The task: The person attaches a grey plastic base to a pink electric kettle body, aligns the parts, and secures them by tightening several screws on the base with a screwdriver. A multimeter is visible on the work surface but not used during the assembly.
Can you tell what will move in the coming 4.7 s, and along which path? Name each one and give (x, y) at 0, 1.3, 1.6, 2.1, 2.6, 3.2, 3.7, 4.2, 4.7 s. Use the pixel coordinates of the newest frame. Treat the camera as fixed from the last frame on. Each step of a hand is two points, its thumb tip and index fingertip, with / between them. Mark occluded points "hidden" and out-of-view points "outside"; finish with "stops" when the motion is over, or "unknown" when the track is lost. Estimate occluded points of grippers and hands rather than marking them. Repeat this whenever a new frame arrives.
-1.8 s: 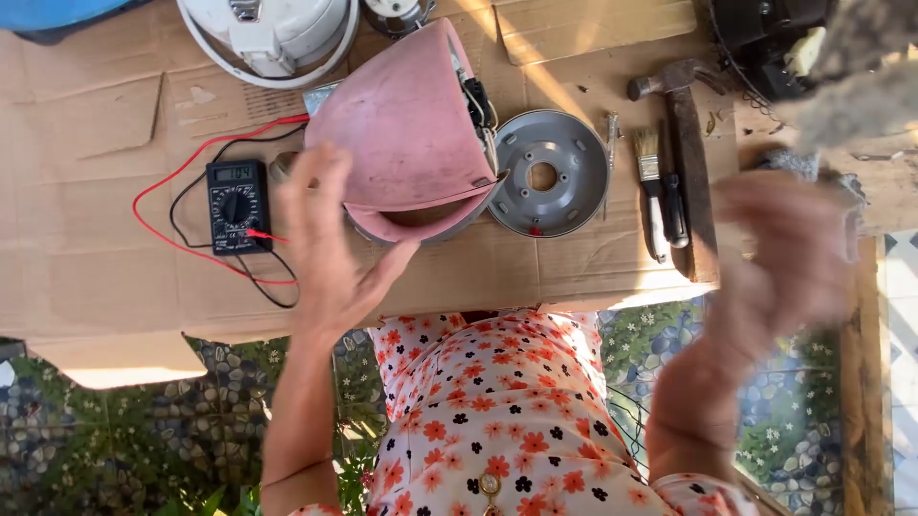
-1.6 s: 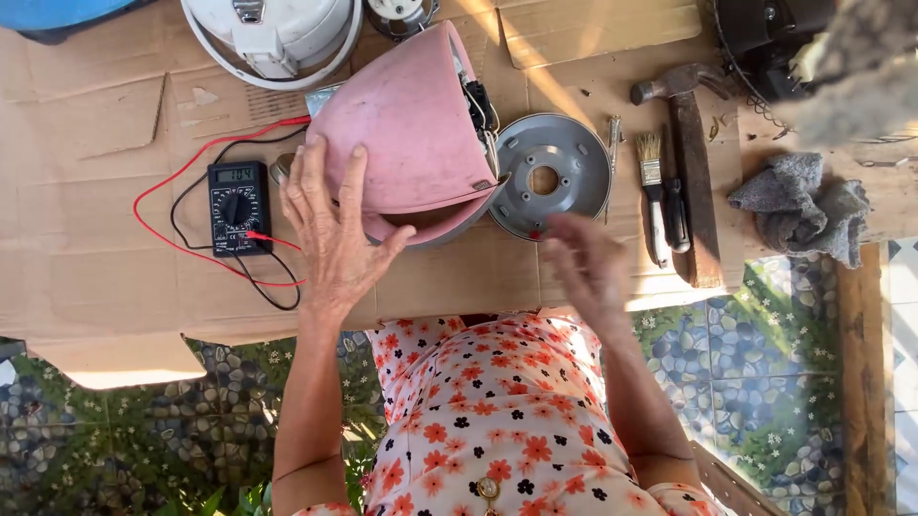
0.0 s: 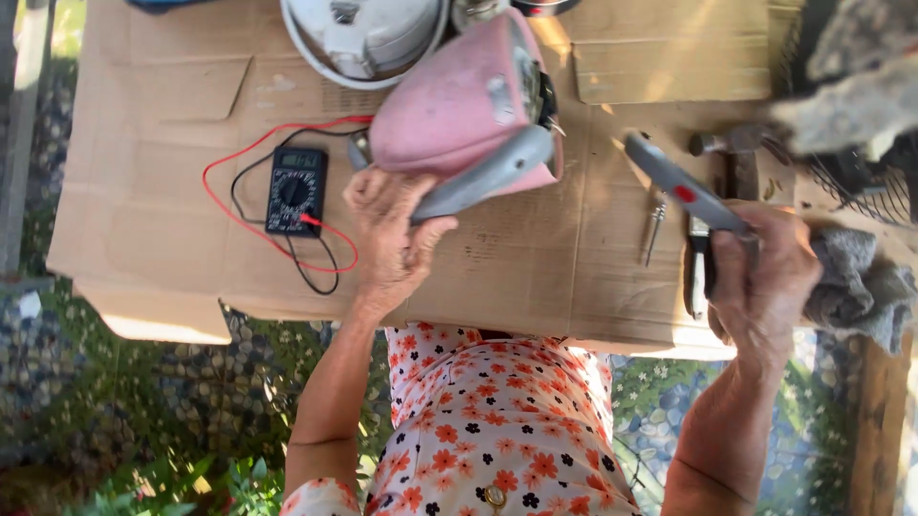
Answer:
pink electric kettle body: (459, 115) (476, 166) (485, 173) (488, 179) (484, 175) (488, 168) (484, 187) (477, 175) (471, 180)
round grey plastic kettle base: (686, 185) (675, 176) (677, 173) (648, 190) (605, 181) (622, 167) (622, 172) (622, 201) (619, 224)
left hand: (460, 220)/(438, 180) (497, 262)/(477, 235) (499, 269)/(483, 240) (521, 280)/(478, 262) (522, 265)/(481, 251) (523, 256)/(483, 240) (528, 286)/(492, 275) (519, 272)/(484, 261) (511, 278)/(473, 268)
right hand: (731, 224)/(732, 212) (781, 191)/(766, 176) (783, 183)/(766, 134) (719, 176)/(704, 157) (666, 169)/(647, 156) (647, 168)/(626, 166) (680, 153)/(671, 125) (689, 181)/(689, 150) (664, 219)/(679, 177)

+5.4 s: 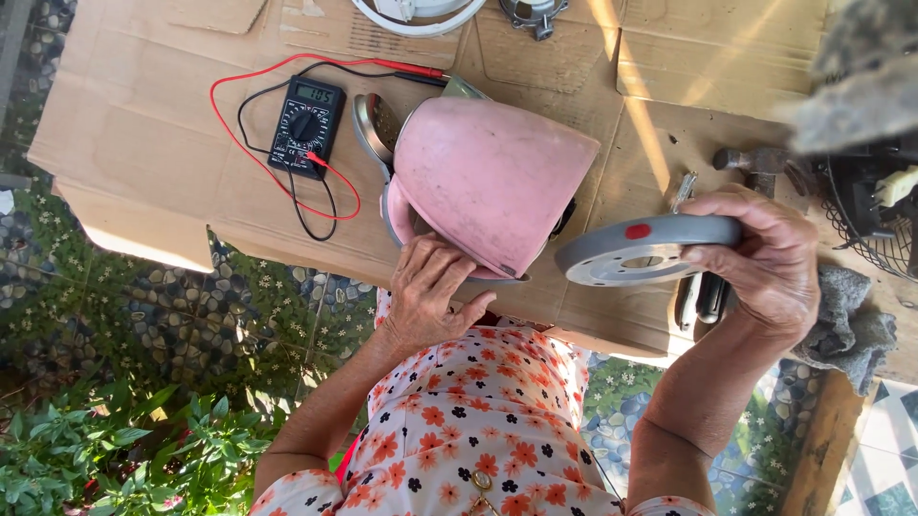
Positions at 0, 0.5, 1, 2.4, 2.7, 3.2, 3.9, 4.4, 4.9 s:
round grey plastic kettle base: (648, 249) (673, 214) (681, 218) (708, 134) (701, 130) (702, 92) (639, 75) (636, 74) (667, 120)
left hand: (495, 291)/(473, 263) (546, 266)/(538, 237) (622, 247)/(594, 167) (685, 196)/(684, 118) (691, 208)/(678, 135) (681, 61)/(666, 35) (586, 23)/(573, 7) (609, 28)/(605, 25) (681, 86)/(669, 46)
right hand: (680, 257)/(692, 207) (743, 219)/(772, 166) (756, 240)/(788, 186) (743, 186)/(737, 162) (729, 183)/(721, 151) (759, 219)/(771, 178) (710, 209)/(761, 149) (697, 198)/(735, 143) (604, 232)/(675, 132)

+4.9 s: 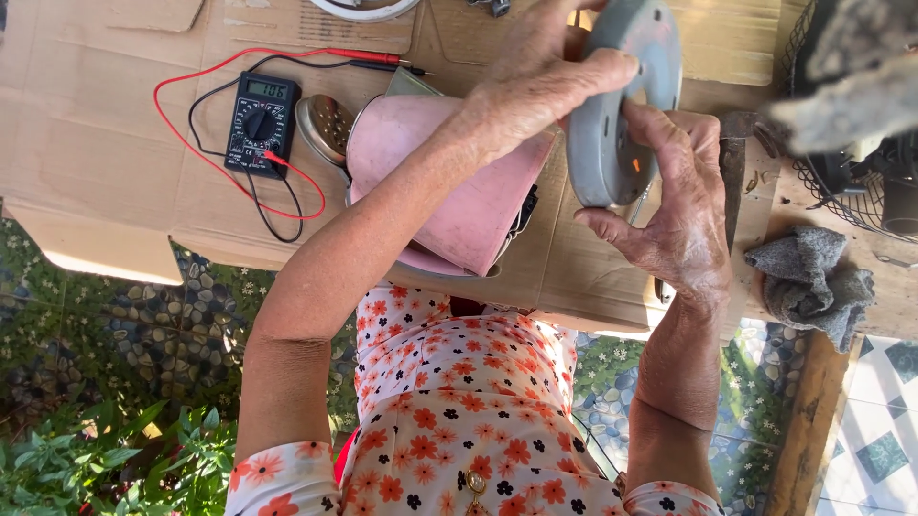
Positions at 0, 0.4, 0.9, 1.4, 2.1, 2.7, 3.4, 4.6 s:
pink electric kettle body: (446, 181) (446, 181) (447, 182) (453, 145) (457, 110) stops
round grey plastic kettle base: (624, 97) (680, 126) (686, 138) (671, 139) (584, 129) (572, 120) (563, 134) (558, 133)
left hand: (634, 61)/(621, 19) (450, 225)/(447, 209) (456, 274)/(439, 256) (475, 256)/(443, 219) (488, 202)/(440, 181) (480, 208)/(435, 185) (482, 211)/(438, 186) (483, 214)/(446, 188)
right hand: (571, 217)/(633, 109) (618, 216)/(700, 127) (634, 215)/(706, 139) (622, 215)/(689, 138) (539, 216)/(607, 119) (520, 212)/(591, 112) (501, 219)/(578, 129) (504, 210)/(569, 140)

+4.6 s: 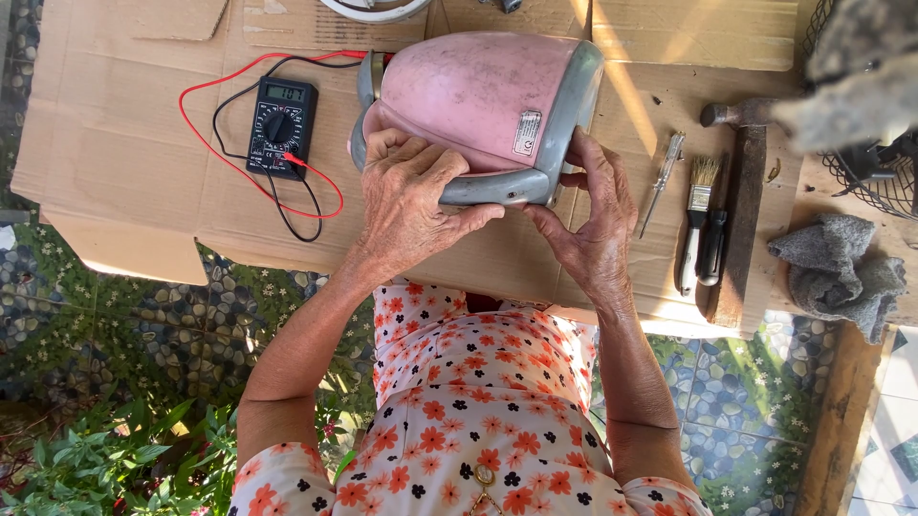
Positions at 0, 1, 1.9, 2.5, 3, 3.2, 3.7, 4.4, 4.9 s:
pink electric kettle body: (470, 109) (473, 110) (472, 109) (493, 109) (581, 78) (588, 68) (628, 50) (534, 70) (577, 79)
round grey plastic kettle base: (569, 123) (569, 126) (572, 124) (590, 118) (673, 55) (681, 41) (720, 29) (563, 28) (607, 54)
left hand: (496, 207)/(459, 182) (500, 207)/(460, 181) (500, 202)/(463, 178) (518, 179)/(466, 160) (531, 106)/(482, 107) (518, 85)/(472, 87) (539, 61)/(539, 17) (459, 105)/(429, 40) (555, 84)/outside
right hand: (517, 203)/(581, 130) (517, 213)/(578, 144) (568, 155)/(587, 131) (594, 146)/(613, 61) (669, 60)/outside (671, 22)/outside (664, 1)/(676, 12) (557, 18)/outside (595, 58)/outside

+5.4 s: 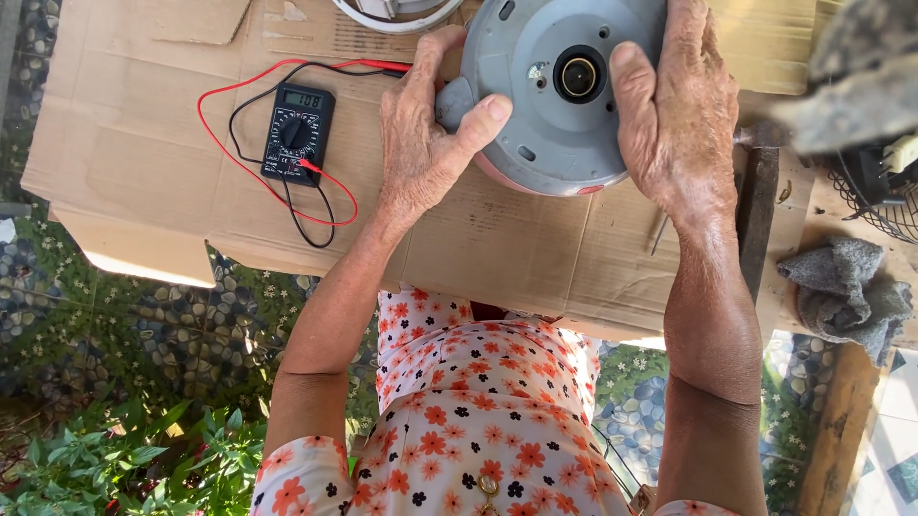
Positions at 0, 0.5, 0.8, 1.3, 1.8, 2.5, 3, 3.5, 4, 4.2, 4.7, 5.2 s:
pink electric kettle body: (556, 97) (547, 93) (533, 97) (535, 91) (544, 94) (524, 98) (526, 113) (528, 122) (532, 125) (531, 129) (540, 137) (544, 136)
round grey plastic kettle base: (572, 79) (562, 74) (546, 78) (545, 77) (553, 80) (531, 85) (531, 106) (534, 115) (538, 120) (538, 125) (549, 133) (556, 132)
thin clear-handled screwdriver: (661, 226) (661, 226) (661, 226) (661, 226) (661, 226) (655, 207) (650, 217) stops
small metal screw: hidden hidden hidden hidden hidden (692, 174) (692, 174) (692, 175) (692, 176) (692, 177) (631, 99) (572, 96)
left hand: (500, 104)/(475, 49) (465, 149)/(443, 39) (452, 156)/(430, 50) (447, 154)/(421, 49) (455, 160)/(427, 53) (439, 167)/(406, 69) (446, 195)/(407, 100) (460, 215)/(410, 98) (466, 222)/(419, 107) (465, 225)/(420, 115) (470, 228)/(428, 135) (477, 226)/(436, 134)
right hand: (626, 43)/outside (614, 24)/outside (602, 31)/outside (700, 41)/outside (728, 171)/(718, 167) (649, 214)/(658, 223) (735, 198)/(737, 195) (688, 183)/(699, 181) (689, 180)/(703, 179) (706, 161)/(713, 163) (639, 86)/(638, 85) (571, 81)/(562, 65)

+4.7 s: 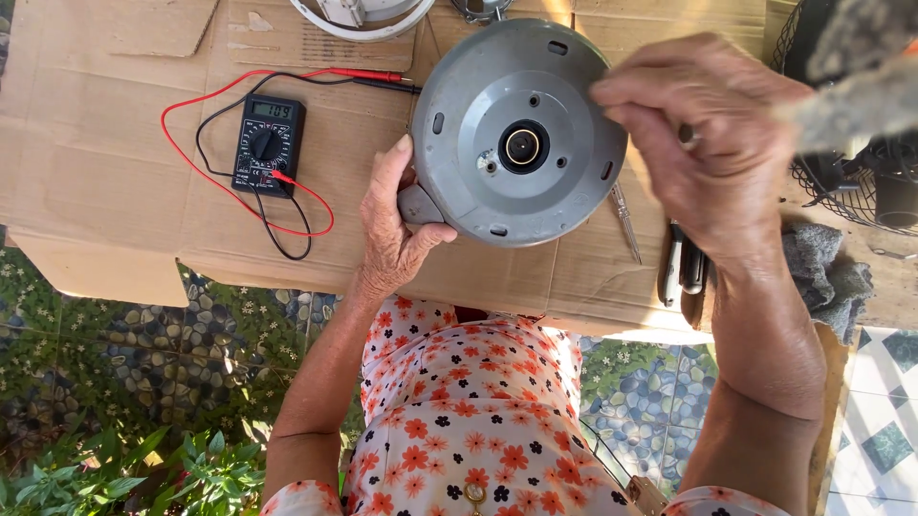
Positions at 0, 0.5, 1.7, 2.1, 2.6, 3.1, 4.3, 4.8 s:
pink electric kettle body: (512, 140) (516, 139) (515, 135) (512, 133) (508, 130) (508, 128) (504, 124) (499, 120)
round grey plastic kettle base: (521, 136) (527, 135) (526, 132) (522, 130) (518, 126) (519, 124) (514, 118) (509, 114)
small metal screw: (597, 100) (540, 99) hidden hidden (529, 87) hidden hidden hidden
left hand: (448, 233)/(401, 143) (456, 231)/(409, 141) (455, 229)/(408, 138) (453, 227)/(404, 138) (450, 226)/(400, 137) (451, 223)/(399, 137) (449, 219)/(392, 129) (454, 222)/(388, 123)
right hand: (603, 87)/(602, 86) (538, 85)/(529, 69) (532, 96)/(511, 87) (533, 78)/(528, 95) (564, 57)/(559, 86) (549, 58)/(552, 84) (555, 56)/(552, 77) (530, 33)/(524, 62)

